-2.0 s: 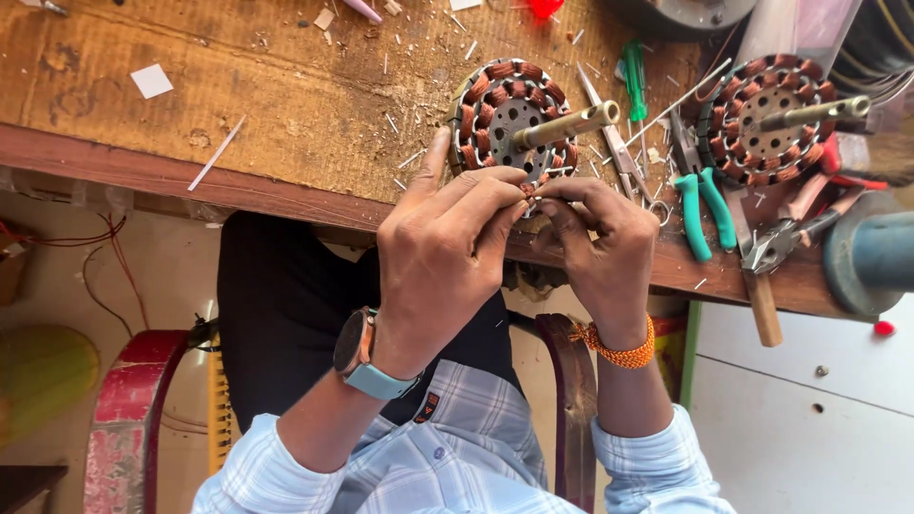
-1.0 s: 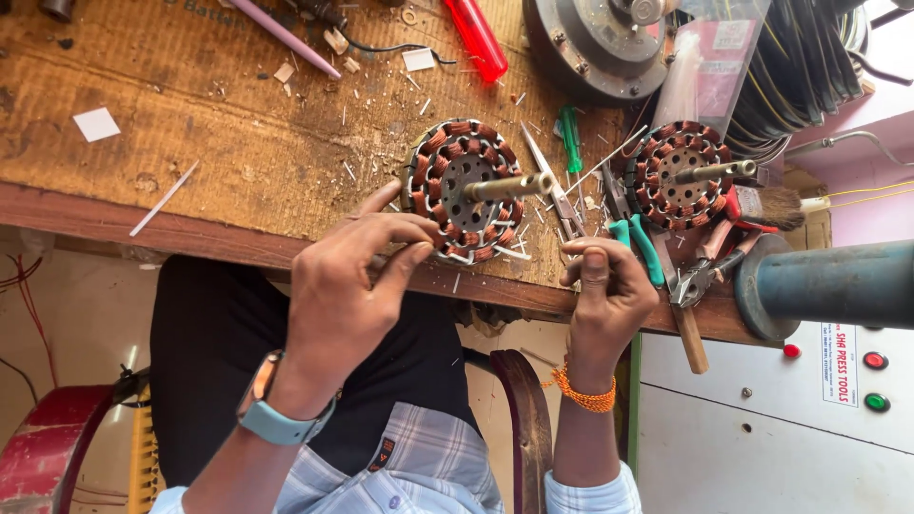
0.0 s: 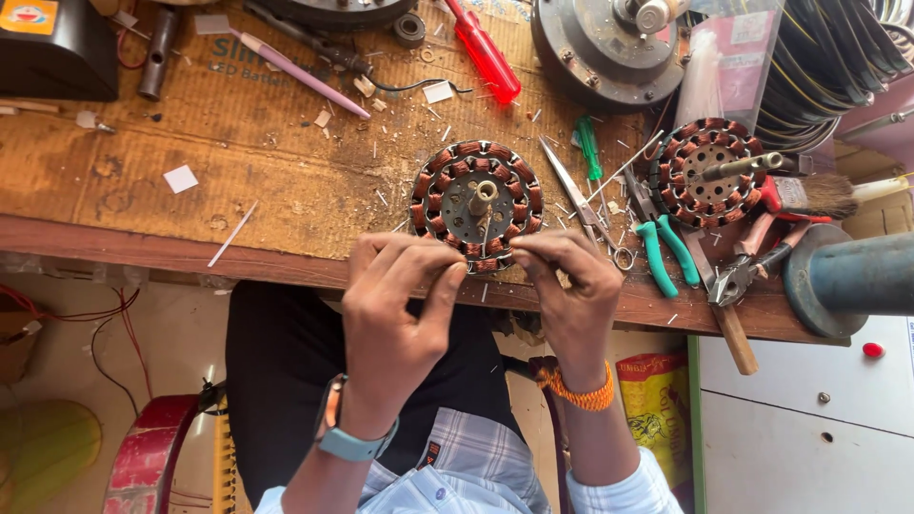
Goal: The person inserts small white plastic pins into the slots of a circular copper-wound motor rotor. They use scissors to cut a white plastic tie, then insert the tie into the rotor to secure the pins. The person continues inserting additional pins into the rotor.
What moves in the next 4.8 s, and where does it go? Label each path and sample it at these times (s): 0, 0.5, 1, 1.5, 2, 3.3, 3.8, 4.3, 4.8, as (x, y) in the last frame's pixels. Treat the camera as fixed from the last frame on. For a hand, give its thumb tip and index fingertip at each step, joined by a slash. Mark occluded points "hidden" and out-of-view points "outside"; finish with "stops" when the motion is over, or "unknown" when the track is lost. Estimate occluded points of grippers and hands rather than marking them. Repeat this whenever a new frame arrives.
left hand: (459, 263)/(454, 260) (495, 269)/(489, 260) (519, 282)/(533, 217) (526, 258)/(516, 214) (535, 246)/(524, 217) (522, 248)/(517, 224) (516, 251)/(517, 224) (523, 248)/(520, 223) (530, 243)/(526, 218)
right hand: (516, 251)/(518, 234) (518, 234)/(521, 224) (541, 249)/(544, 245) (542, 243)/(551, 240) (548, 223)/(552, 226) (624, 231)/(610, 236) (569, 229)/(575, 192) (560, 266)/(557, 257) (569, 245)/(552, 228)

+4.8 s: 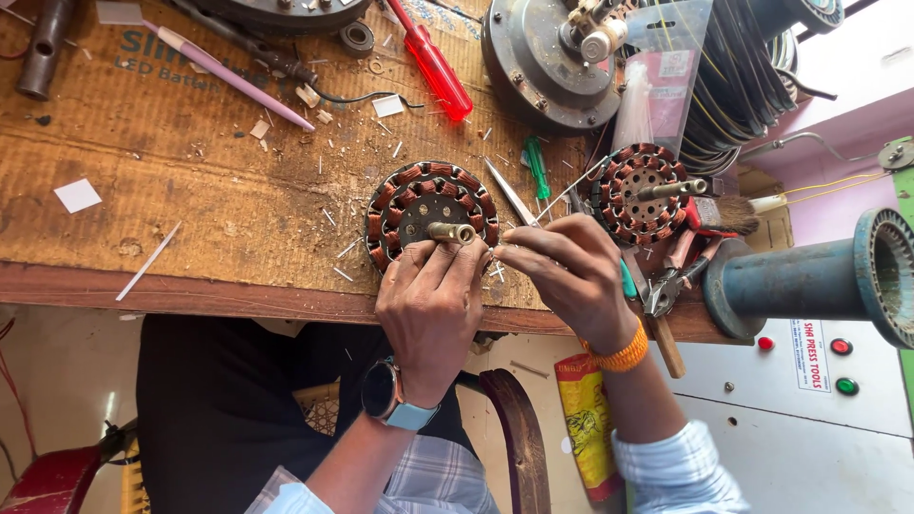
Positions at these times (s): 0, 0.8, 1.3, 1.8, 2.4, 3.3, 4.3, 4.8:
copper-wound motor rotor with shaft: (431, 224) (442, 225) (441, 223) (448, 219) (456, 212) (426, 234) stops
left hand: (482, 260)/(477, 236) (482, 264)/(485, 241) (476, 267)/(485, 244) (473, 267)/(488, 245) (488, 251)/(491, 235) (464, 273)/(472, 247) stops
right hand: (519, 262)/(503, 246) (520, 252)/(524, 224) (516, 243)/(512, 276) (535, 271)/(521, 255) (538, 250)/(517, 228) (501, 268)/(500, 251) (513, 237)/(501, 256) (497, 263)/(500, 252)

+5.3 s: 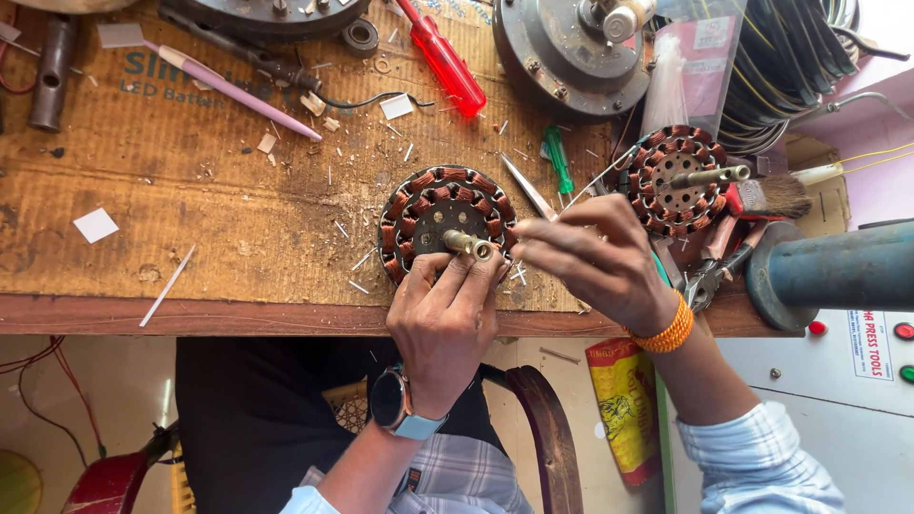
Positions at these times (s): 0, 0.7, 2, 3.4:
copper-wound motor rotor with shaft: (448, 230) (445, 230) (433, 232) (417, 231)
left hand: (493, 268)/(491, 245) (489, 275)/(492, 249) (483, 276)/(490, 249) (368, 396)/(362, 380)
right hand: (535, 264)/(525, 245) (544, 235)/(534, 233) (594, 264)/(587, 277) (393, 393)/(392, 394)

